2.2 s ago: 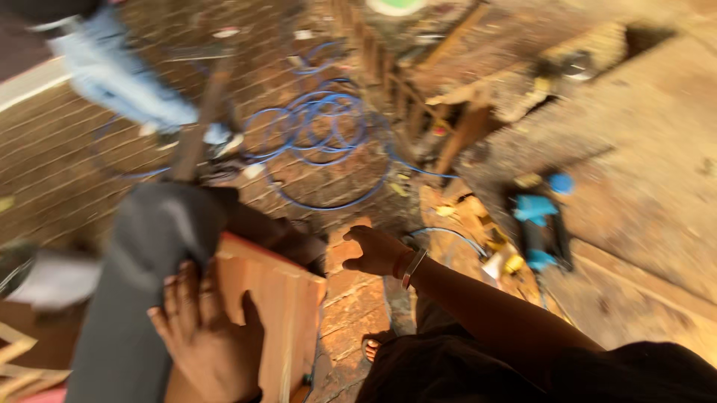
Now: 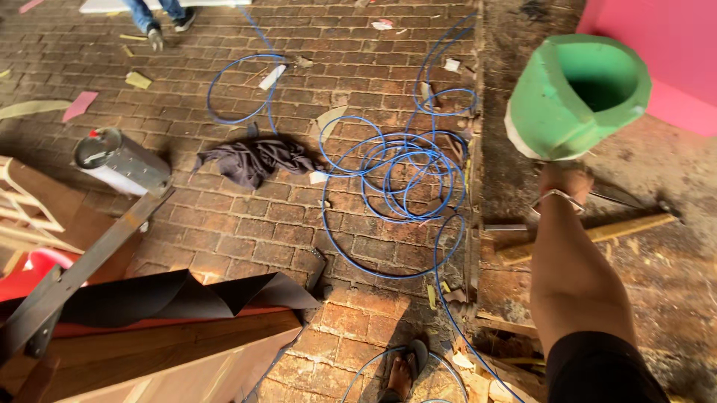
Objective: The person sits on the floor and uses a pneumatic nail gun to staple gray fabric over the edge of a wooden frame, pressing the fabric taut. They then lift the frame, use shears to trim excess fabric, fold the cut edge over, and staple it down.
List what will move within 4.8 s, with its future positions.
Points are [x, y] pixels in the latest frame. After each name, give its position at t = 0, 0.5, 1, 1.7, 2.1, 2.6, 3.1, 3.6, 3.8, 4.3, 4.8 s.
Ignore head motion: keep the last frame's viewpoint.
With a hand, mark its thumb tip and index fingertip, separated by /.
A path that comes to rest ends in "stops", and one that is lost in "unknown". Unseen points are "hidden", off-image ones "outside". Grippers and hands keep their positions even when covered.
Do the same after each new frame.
large metal shears: [607, 196] [578, 193] [430, 350] outside outside outside stops
dark gray upholstery fabric: [146, 300] [146, 300] [146, 300] [146, 300] [146, 300] outside outside outside outside outside outside
left hand: [56, 352]/[22, 316] [46, 349]/outside [82, 324]/[71, 285] outside/[142, 356] outside/[140, 369] outside outside [180, 396]/outside outside [220, 342]/[206, 354] [214, 389]/[216, 396]
right hand: [551, 149]/[574, 155] [530, 183]/[531, 188] [415, 402]/outside outside outside outside outside outside outside outside outside

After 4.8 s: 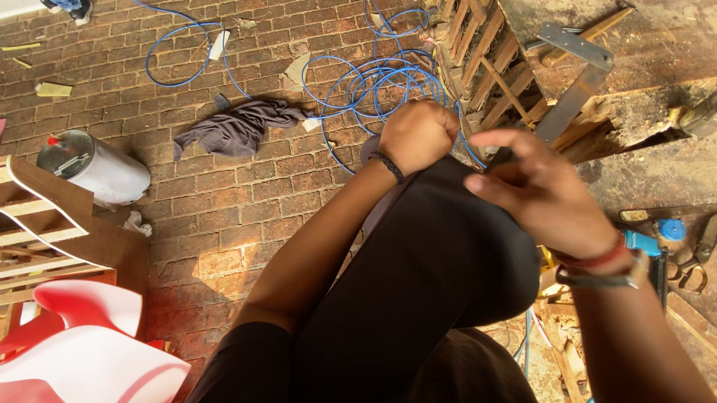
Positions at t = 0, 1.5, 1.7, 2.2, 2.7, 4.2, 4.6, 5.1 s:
blue pneumatic nail gun: [646, 255] [646, 255] [646, 255] [610, 254] [631, 223] [424, 274] [409, 278] [399, 286]
dark gray upholstery fabric: [409, 285] [248, 285] [245, 273] [229, 289] [221, 278] [226, 275] [226, 277] [224, 282]
left hand: [445, 137]/[447, 142] [402, 202]/[388, 130] [386, 195]/[376, 124] [382, 195]/[370, 121] [381, 193]/[371, 118] [341, 217]/[347, 159] [328, 218]/[346, 163] [312, 255]/[323, 179]
right hand: [477, 183]/[480, 147] [401, 152]/[402, 145] [402, 184]/[402, 161] [569, 253]/[614, 239] [590, 230]/[591, 221] [433, 248]/[404, 249] [420, 258]/[410, 261] [405, 259]/[386, 264]

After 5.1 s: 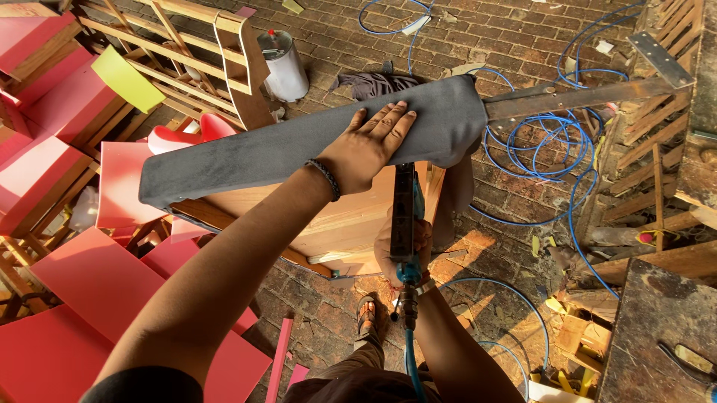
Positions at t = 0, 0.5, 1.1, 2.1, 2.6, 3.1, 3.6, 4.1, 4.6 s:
large metal shears: outside outside outside outside outside [667, 210] [584, 197] [585, 215] [553, 206]
blue pneumatic nail gun: [407, 218] [558, 341] outside outside stops
dark gray upholstery fabric: [305, 143] [305, 167] [376, 186] [301, 202] [275, 200] [287, 195] [274, 209] [278, 202] [281, 201]
left hand: [367, 165]/[409, 112] [357, 169]/[385, 141] [337, 216]/[363, 187] [372, 194]/[374, 182] [488, 180]/[514, 175] [497, 176]/[504, 170] [492, 186]/[498, 179] [496, 183]/[500, 176] [508, 171]/[508, 166]
right hand: [428, 216]/[411, 206] [552, 332]/[549, 324] outside outside outside [706, 293]/[715, 255] [661, 249]/[637, 210] [692, 269]/[696, 236] [669, 257]/[675, 225]

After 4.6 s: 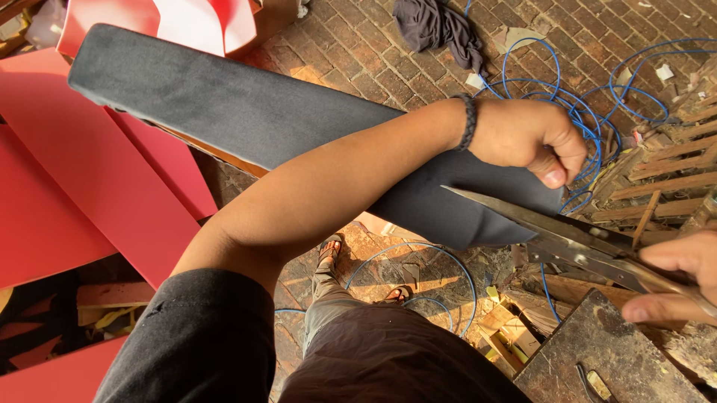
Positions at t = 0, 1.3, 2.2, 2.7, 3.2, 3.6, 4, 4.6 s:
large metal shears: [583, 245] [578, 237] [558, 237] [562, 268] [492, 361] outside outside outside
dark gray upholstery fabric: [291, 121] [296, 123] [293, 123] [289, 121] [312, 183] [275, 232] [289, 235] [293, 233]
left hand: [557, 191]/[558, 185] [575, 172]/[570, 173] [586, 153]/[579, 159] [499, 153]/[533, 139] [409, 200]/[431, 209] [395, 275]/[400, 266] [405, 279]/[400, 269] [418, 280]/[411, 274]
right hand: [639, 317]/[660, 291] [644, 306]/[653, 290] [621, 315]/[620, 296] [594, 332]/[615, 324] outside outside outside outside

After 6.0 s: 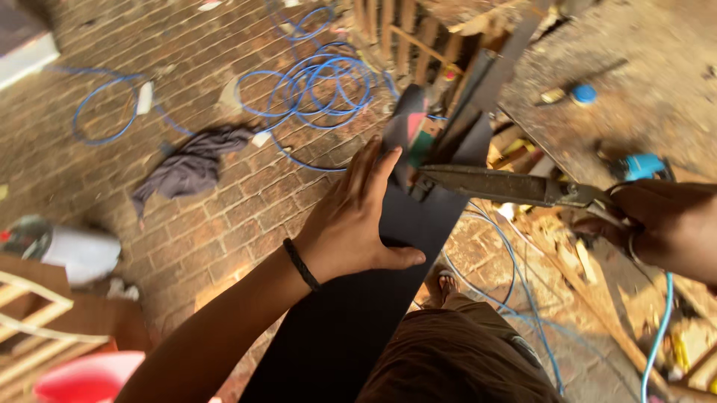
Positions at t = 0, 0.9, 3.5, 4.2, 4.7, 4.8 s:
large metal shears: [555, 191] [261, 90] hidden [652, 122] [644, 96] [644, 96]
dark gray upholstery fabric: [347, 302] [231, 249] [305, 274] [358, 174] [293, 314] [313, 296]
left hand: [421, 262]/[392, 147] [329, 170]/[312, 165] [413, 167]/[345, 137] [377, 204]/[318, 176] [378, 170]/[316, 139] [389, 177]/[330, 138]
right hand: [580, 231]/[610, 220] [255, 67]/[253, 56] [601, 15]/[585, 23] [610, 123]/[610, 123] [482, 129]/[475, 104] [442, 121]/[434, 64]

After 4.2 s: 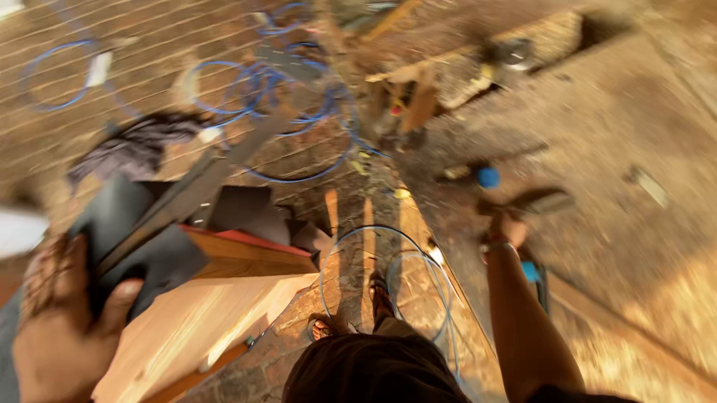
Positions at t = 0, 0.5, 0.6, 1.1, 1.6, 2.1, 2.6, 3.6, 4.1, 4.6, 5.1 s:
large metal shears: [527, 206] [427, 213] [427, 213] [427, 213] [427, 213] [427, 213] hidden hidden hidden hidden hidden
dark gray upholstery fabric: [123, 246] outside outside [163, 343] [176, 340] [158, 350] [142, 381] [109, 392] [120, 371] [111, 368] [128, 353]
left hand: [127, 283]/[67, 247] [148, 245]/[89, 202] [143, 258]/[102, 205] [211, 206]/[266, 190] [226, 171]/[251, 167] [203, 247]/[186, 240] [188, 293]/[162, 276] [161, 300]/[152, 293] [167, 304]/[163, 296] [165, 307]/[166, 298] [206, 267]/[224, 242]
right hand: [495, 196]/[496, 196] [213, 237]/[201, 213] [150, 230]/[133, 176] [210, 226]/[211, 189] [195, 190]/[178, 175] [263, 207]/[255, 204] [256, 194]/[237, 189] [230, 200]/[204, 206] [252, 214]/[209, 212] [243, 241]/[220, 231] [242, 242]/[227, 235]

